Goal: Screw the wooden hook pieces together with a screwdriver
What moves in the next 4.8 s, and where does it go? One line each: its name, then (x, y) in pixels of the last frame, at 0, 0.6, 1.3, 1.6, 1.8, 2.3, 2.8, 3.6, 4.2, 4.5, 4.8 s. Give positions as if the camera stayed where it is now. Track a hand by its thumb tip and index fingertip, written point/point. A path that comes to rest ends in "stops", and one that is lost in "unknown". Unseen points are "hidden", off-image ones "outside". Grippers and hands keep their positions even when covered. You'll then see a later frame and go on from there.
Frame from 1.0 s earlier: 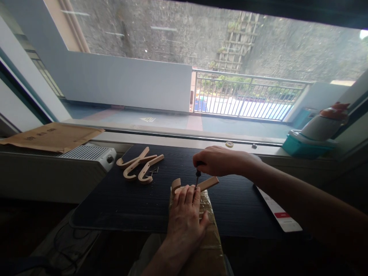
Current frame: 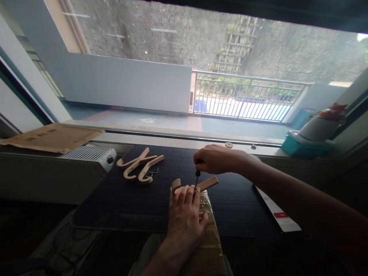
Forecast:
black-handled screwdriver: (198, 173) (198, 174) (197, 174) (197, 174) (196, 174) (197, 174) (198, 175) (200, 182) (197, 180) (198, 177) (199, 175)
taped cardboard box: (200, 234) (200, 233) (200, 234) (200, 235) (200, 235) (200, 235) (200, 235) (200, 236) (200, 242) stops
right hand: (198, 167)/(199, 168) (198, 169)/(199, 171) (198, 170)/(196, 171) (195, 169)/(197, 168) (199, 170)/(192, 169) (196, 169)/(198, 170) (200, 173)/(197, 173) (197, 179)/(199, 177) (193, 174)/(193, 168) (193, 172)/(195, 169) (194, 170)/(194, 163)

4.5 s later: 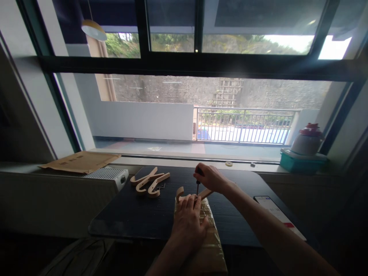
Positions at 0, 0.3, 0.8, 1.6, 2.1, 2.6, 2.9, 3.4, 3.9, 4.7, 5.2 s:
black-handled screwdriver: (198, 181) (199, 180) (203, 180) (206, 202) (211, 193) (205, 192) (202, 199) (198, 198) (198, 198) (204, 192) (192, 172)
wooden hook piece: (200, 196) (200, 196) (200, 197) (193, 186) (191, 188) (192, 187) (193, 190) (194, 187) (194, 188) (194, 189) (193, 192)
taped cardboard box: (204, 241) (203, 242) (202, 243) (188, 224) (170, 190) (170, 193) stops
left hand: (206, 216)/(201, 198) (206, 216)/(201, 197) (207, 217)/(201, 196) (182, 200)/(178, 190) (175, 182)/(178, 174) (178, 181)/(179, 177) (180, 182)/(180, 177) (183, 185)/(181, 172) (194, 181)/(183, 166) (187, 186)/(187, 169) (187, 185)/(189, 167)
right hand: (194, 176)/(196, 175) (195, 175)/(195, 171) (202, 172)/(204, 172) (206, 209)/(204, 202) (211, 195)/(211, 192) (198, 192)/(198, 194) (193, 202)/(198, 202) (200, 201)/(201, 202) (200, 199)/(198, 199) (203, 193)/(201, 193) (192, 177)/(190, 175)

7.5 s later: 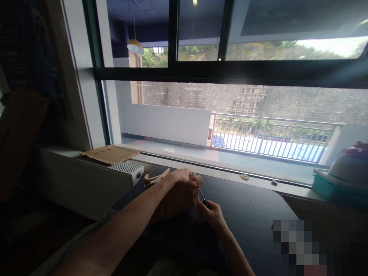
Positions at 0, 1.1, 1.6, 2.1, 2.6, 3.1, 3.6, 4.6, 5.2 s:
black-handled screwdriver: (205, 201) (201, 199) (200, 198) (202, 230) (197, 224) (195, 223) (195, 220) (204, 223) (203, 221)
wooden hook piece: (198, 196) (193, 212) (192, 210) (193, 217) (194, 214) (193, 213) (193, 212) (194, 216) (195, 216)
taped cardboard box: (175, 199) (168, 205) (168, 204) (167, 209) stops
left hand: (199, 187)/(191, 179) (193, 202)/(195, 182) (192, 202)/(188, 186) (193, 206)/(187, 187) stops
right hand: (199, 203)/(198, 208) (191, 204)/(192, 200) (192, 202)/(193, 197) (201, 235)/(200, 224) (195, 230)/(194, 219) (194, 230)/(192, 216) (194, 230)/(191, 217) (207, 228)/(204, 225) (212, 228)/(203, 226)

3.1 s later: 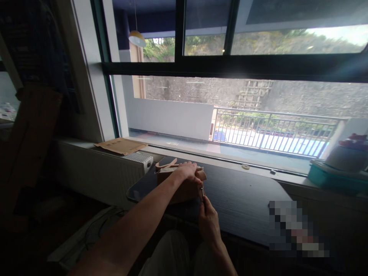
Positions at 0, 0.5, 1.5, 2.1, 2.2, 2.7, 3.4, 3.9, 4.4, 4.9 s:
black-handled screwdriver: (203, 199) (203, 196) (211, 197) stops
right hand: (203, 203)/(201, 194) (203, 203)/(200, 194) (214, 201)/(211, 199) (218, 201)/(210, 199) (218, 201)/(210, 199) (212, 201)/(210, 195) (214, 201)/(210, 199) (212, 202)/(209, 197) (212, 200)/(208, 196) (217, 202)/(211, 198)

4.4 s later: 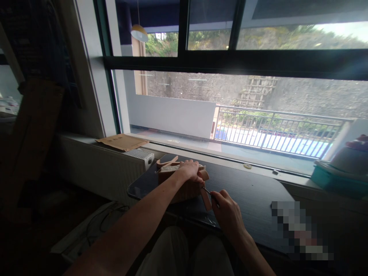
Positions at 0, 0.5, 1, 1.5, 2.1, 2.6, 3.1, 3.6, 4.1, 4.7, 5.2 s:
black-handled screwdriver: (212, 196) (212, 194) (212, 195) (215, 196) (212, 203) (214, 196) (212, 199) (221, 188) (216, 190) (219, 190) (215, 189)
right hand: (214, 198)/(210, 195) (219, 201)/(212, 197) (215, 198)/(211, 196) (219, 203)/(213, 194) (214, 207)/(210, 203) (218, 201)/(214, 193) (215, 203)/(213, 195) (219, 187)/(216, 189) (216, 185)/(215, 191) stops

